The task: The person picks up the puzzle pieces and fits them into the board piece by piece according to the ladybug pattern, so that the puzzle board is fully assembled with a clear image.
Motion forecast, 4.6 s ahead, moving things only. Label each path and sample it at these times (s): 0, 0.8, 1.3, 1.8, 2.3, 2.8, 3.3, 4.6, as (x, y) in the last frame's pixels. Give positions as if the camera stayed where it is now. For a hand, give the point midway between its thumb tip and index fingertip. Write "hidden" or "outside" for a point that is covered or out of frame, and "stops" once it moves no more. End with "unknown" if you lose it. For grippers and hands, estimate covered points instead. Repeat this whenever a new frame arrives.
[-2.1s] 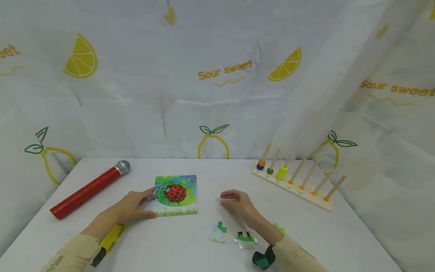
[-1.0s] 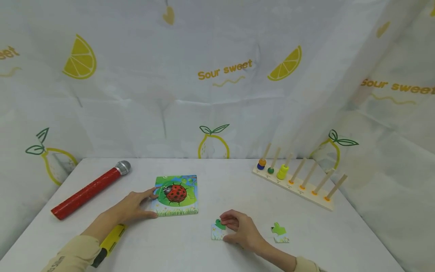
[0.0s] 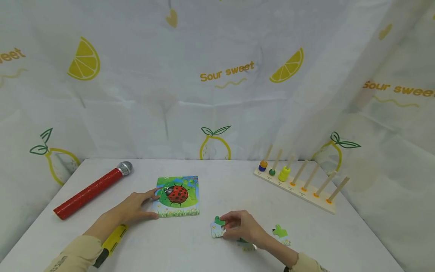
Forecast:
light blue and dark green corner puzzle piece: (218, 228) (208, 217) (191, 211) (174, 208) (165, 207) (161, 207) stops
right hand: (226, 230) (217, 218) (201, 211) (185, 207) (174, 205) (170, 208) (169, 208) (170, 203)

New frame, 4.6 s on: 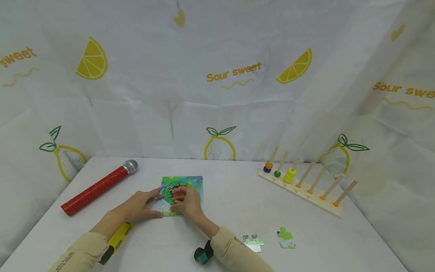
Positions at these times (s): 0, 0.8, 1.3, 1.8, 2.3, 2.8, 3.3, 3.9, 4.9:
green edge puzzle piece with black ladybug legs: (253, 243) (253, 243) (253, 243) (253, 243) (253, 243) (253, 243) (253, 243) (252, 240) (223, 214)
right hand: (175, 202) (170, 205) (177, 203) (178, 201) (213, 201) (261, 229) (261, 244) (257, 238) (230, 213)

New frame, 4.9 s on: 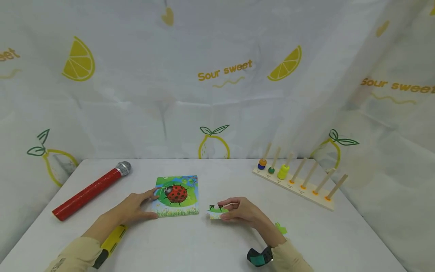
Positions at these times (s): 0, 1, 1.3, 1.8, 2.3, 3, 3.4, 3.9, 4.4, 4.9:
green edge puzzle piece with black ladybug legs: (217, 212) (184, 206) (176, 207) stops
right hand: (225, 211) (193, 203) (185, 204) (181, 205) (181, 205) (181, 207) (182, 204) (185, 199) stops

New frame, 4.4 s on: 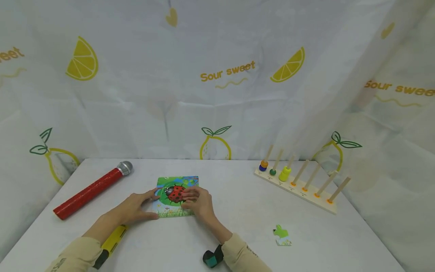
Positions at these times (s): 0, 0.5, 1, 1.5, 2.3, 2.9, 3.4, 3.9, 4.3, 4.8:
right hand: (186, 200) (184, 200) (183, 203) (182, 204) (189, 202) (234, 201) (276, 216) (293, 226) (293, 236) (291, 237)

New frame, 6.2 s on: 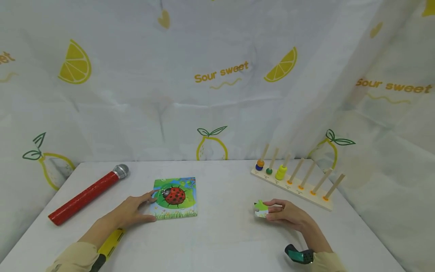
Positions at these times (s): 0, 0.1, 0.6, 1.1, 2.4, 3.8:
lime green and white corner puzzle piece: (261, 209) (258, 208) (241, 204) (224, 203) (189, 205) (188, 207)
right hand: (270, 211) (267, 210) (250, 207) (232, 204) (197, 206) (196, 201)

